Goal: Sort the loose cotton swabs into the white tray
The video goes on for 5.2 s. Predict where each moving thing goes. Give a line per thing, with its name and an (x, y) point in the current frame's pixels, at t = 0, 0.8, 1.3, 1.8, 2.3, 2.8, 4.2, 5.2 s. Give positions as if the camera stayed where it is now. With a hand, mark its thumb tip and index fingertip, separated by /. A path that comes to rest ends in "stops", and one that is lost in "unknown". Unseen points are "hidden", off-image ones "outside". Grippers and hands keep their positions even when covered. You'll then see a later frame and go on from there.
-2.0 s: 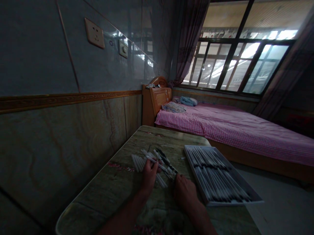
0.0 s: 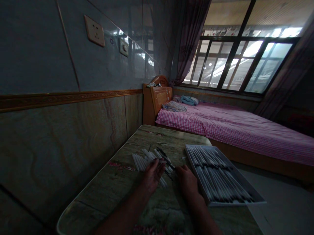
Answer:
clear pen with black grip: (160, 162) (163, 162) (168, 165) (169, 166) (169, 167) (169, 168) (170, 169) (178, 165)
left hand: (158, 161)/(158, 160) (160, 162)/(159, 162) (164, 163)/(162, 162) (165, 164)/(162, 163) (166, 165)/(163, 164) (167, 166)/(164, 166) (168, 166)/(165, 166) (172, 174)/(172, 170)
right hand: (181, 174)/(175, 171) (184, 170)/(179, 170) (177, 167)/(176, 167) (176, 169)/(175, 167) (176, 171)/(174, 172) (176, 172)/(173, 176) (176, 171)/(174, 176) (182, 166)/(182, 175)

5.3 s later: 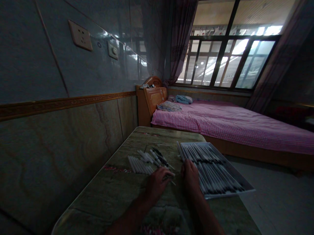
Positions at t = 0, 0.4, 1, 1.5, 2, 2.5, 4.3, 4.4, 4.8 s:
clear pen with black grip: (181, 153) (181, 153) (178, 154) (162, 162) (161, 165) (161, 164) (206, 149) hidden hidden
left hand: (170, 179)/(173, 176) (171, 176)/(176, 173) (168, 177)/(171, 175) (153, 156)/(152, 153) (150, 156)/(149, 156) (154, 157)/(152, 157) (145, 156)/(146, 154) (143, 156)/(144, 154) (138, 156)/(139, 155)
right hand: (186, 160)/(183, 168) (183, 160)/(181, 166) (180, 162)/(178, 167) (169, 170)/(166, 166) (168, 173)/(163, 168) (168, 174)/(164, 168) (203, 148)/(203, 145) unknown

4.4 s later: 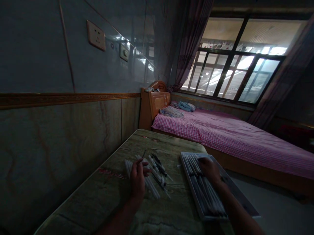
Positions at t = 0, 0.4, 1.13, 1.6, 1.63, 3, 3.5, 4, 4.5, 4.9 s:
clear pen with black grip: hidden hidden (147, 166) (150, 170) (150, 170) (147, 166) (145, 165) (146, 165) (148, 167) (158, 173)
left hand: (141, 162)/(143, 160) (137, 162)/(138, 160) (149, 166)/(151, 164) (150, 166)/(150, 169) (149, 165)/(150, 169) (146, 162)/(145, 165) (143, 161)/(143, 164) (145, 161)/(145, 164) (149, 163)/(148, 166) (160, 172)/(159, 173)

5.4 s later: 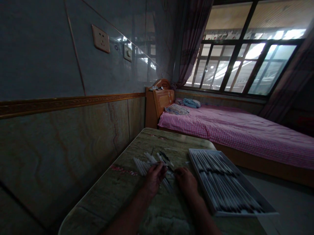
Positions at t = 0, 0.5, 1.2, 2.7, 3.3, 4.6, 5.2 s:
clear pen with black grip: (163, 165) (166, 166) (169, 168) (169, 172) (169, 171) (168, 172) (186, 157)
left hand: (164, 163)/(162, 164) (166, 165)/(164, 165) (167, 167)/(165, 166) (171, 171)/(169, 171) (170, 169)/(168, 170) (170, 171)/(168, 171) (157, 155)/(160, 153)
right hand: (178, 174)/(175, 173) (177, 171)/(174, 168) (176, 172)/(174, 172) (176, 174)/(173, 176) (176, 172)/(174, 177) (173, 173)/(171, 182) (187, 164)/(183, 170)

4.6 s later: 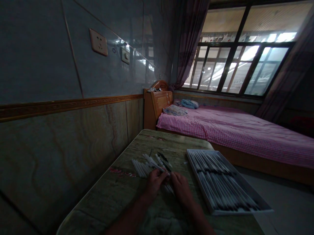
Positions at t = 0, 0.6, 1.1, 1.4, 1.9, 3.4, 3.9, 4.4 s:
clear pen with black grip: (166, 172) (184, 158) (181, 159) (180, 159) (173, 163) (165, 168) stops
left hand: (168, 171)/(167, 172) (156, 156)/(158, 154) unknown
right hand: (171, 174)/(169, 183) (185, 165)/(181, 170) (183, 166)/(180, 170) (182, 165)/(180, 170) (178, 171)/(174, 169) (175, 177)/(171, 172) stops

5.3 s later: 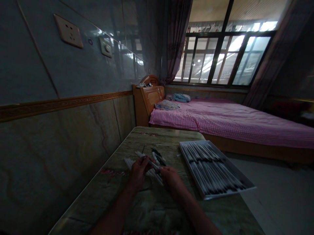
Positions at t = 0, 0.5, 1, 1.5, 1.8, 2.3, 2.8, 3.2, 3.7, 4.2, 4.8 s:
clear pen with black grip: (155, 166) (195, 160) hidden hidden hidden hidden hidden hidden hidden hidden hidden
left hand: (149, 158)/(150, 159) (141, 157)/(144, 155) (143, 158)/(144, 156) (140, 158)/(141, 156) (141, 158)/(143, 156) (154, 163)/(156, 166) (144, 157)/(147, 161) (146, 158)/(147, 160) (145, 158)/(145, 162) (140, 159)/(142, 161) (141, 158)/(143, 162)
right hand: (159, 169)/(160, 175) (195, 162)/(193, 165) (215, 176)/(214, 178) (167, 181)/(165, 179) (164, 180)/(162, 177) (166, 173)/(165, 172) (170, 179)/(168, 180) (170, 181)/(167, 182) (173, 184)/(169, 181) (165, 181)/(162, 178) (167, 180)/(161, 176)

